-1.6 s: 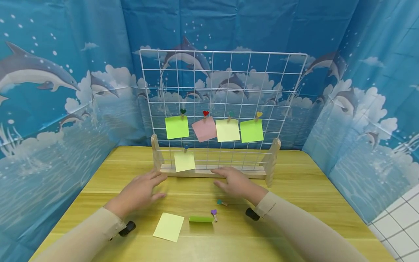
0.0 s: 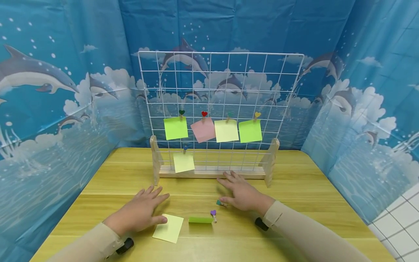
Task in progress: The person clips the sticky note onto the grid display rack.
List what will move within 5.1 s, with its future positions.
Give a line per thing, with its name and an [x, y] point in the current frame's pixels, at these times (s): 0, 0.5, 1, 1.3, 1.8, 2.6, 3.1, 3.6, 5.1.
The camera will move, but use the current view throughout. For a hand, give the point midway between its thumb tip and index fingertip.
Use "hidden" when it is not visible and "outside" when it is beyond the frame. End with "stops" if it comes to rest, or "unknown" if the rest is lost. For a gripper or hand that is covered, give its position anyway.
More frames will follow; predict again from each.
pale yellow sticky note: [169, 229] [169, 229] [169, 229] [169, 229] [169, 229] [169, 229] [169, 229] [169, 228] [167, 217]
left hand: [175, 207] [175, 211] [176, 215] [175, 218] [175, 219] [174, 223] [175, 223] [174, 225] [171, 206]
right hand: [224, 189] [225, 193] [225, 198] [225, 199] [225, 201] [228, 206] [228, 206] [228, 206] [231, 203]

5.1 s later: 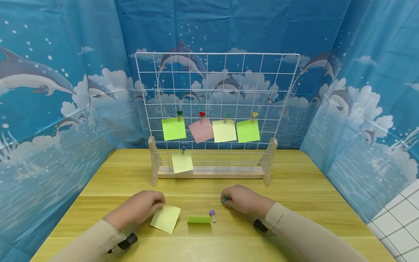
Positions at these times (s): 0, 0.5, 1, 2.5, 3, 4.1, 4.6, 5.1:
pale yellow sticky note: [166, 218] [172, 201] [182, 190] [196, 171] [200, 165] [206, 160] stops
left hand: [170, 207] [175, 193] [184, 183] [199, 164] [202, 160] [209, 155] stops

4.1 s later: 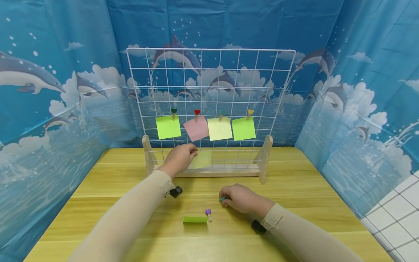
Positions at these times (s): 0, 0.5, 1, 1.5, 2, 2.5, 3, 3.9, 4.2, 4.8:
teal heart clothespin: [223, 199] [223, 199] [223, 194] [220, 181] [216, 166] [213, 159] [210, 155] [208, 151] stops
right hand: [228, 202] [228, 202] [227, 197] [225, 182] [222, 166] [220, 159] [216, 154] [215, 149] stops

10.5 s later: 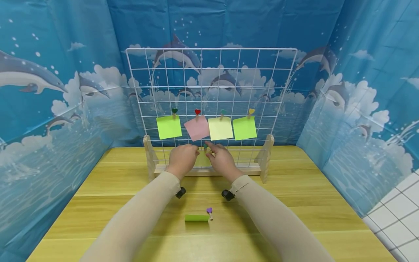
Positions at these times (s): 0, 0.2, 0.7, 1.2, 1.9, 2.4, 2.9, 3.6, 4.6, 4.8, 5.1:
left hand: [205, 153] [204, 154] [204, 153] [203, 154] [202, 155] [201, 157] [201, 161] [200, 168] [196, 189] [197, 192] [198, 200]
right hand: [211, 147] [212, 147] [212, 147] [212, 147] [214, 150] [216, 153] [216, 157] [219, 168] [221, 186] [221, 187] [222, 190]

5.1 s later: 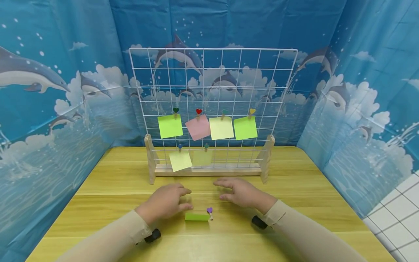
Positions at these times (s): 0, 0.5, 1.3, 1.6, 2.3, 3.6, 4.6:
bright green sticky note: [197, 217] [198, 218] [197, 228] stops
left hand: [198, 200] [199, 211] [199, 219] [198, 220] [198, 223] stops
right hand: [222, 190] [222, 195] [218, 206] [217, 208] [216, 210] [215, 214] [221, 217]

